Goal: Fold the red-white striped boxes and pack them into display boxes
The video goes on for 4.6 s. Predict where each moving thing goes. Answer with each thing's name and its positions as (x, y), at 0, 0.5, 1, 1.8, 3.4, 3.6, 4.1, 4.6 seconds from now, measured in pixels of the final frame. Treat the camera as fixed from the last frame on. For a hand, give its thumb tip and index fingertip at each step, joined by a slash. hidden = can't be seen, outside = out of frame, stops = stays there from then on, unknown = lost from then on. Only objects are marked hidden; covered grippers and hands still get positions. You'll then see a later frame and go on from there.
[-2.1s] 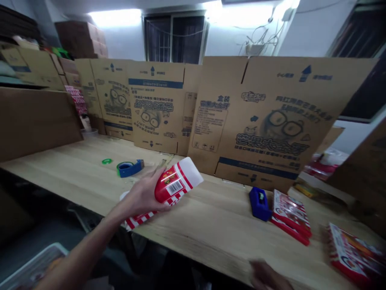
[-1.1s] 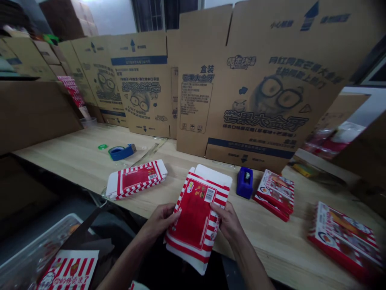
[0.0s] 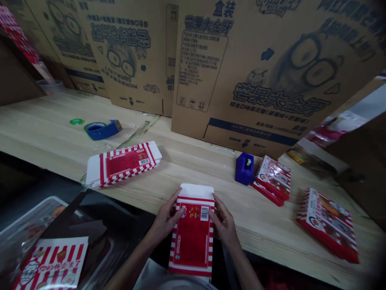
red-white striped box: (192, 234) (199, 233) (193, 241) (195, 247) hidden hidden hidden (186, 223)
left hand: (184, 208)/(183, 190) (192, 197)/(193, 195) (187, 202)/(185, 205) (191, 203)/(192, 204) unknown
right hand: (210, 210)/(211, 195) (220, 205)/(219, 199) (216, 207)/(212, 208) (211, 209)/(212, 206) (249, 170)/(247, 173) (251, 169)/(249, 174) (250, 180)/(248, 187) (221, 194)/(224, 193)

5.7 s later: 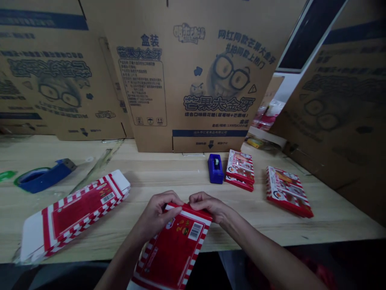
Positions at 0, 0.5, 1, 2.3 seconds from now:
red-white striped box: (171, 248) (168, 239) (166, 234) (155, 218)
right hand: (192, 208)/(196, 208) (241, 178)/(241, 179) (248, 168)/(251, 164) (175, 191)/(172, 193)

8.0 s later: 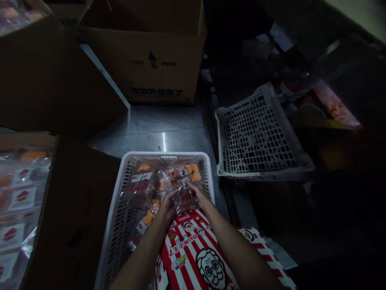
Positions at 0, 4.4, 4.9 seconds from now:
large bunch of clear snack packets: (139, 184) (119, 208) hidden
left hand: (179, 191)/(183, 190) outside unknown
right hand: (188, 182)/(187, 181) (114, 224)/(124, 221) unknown

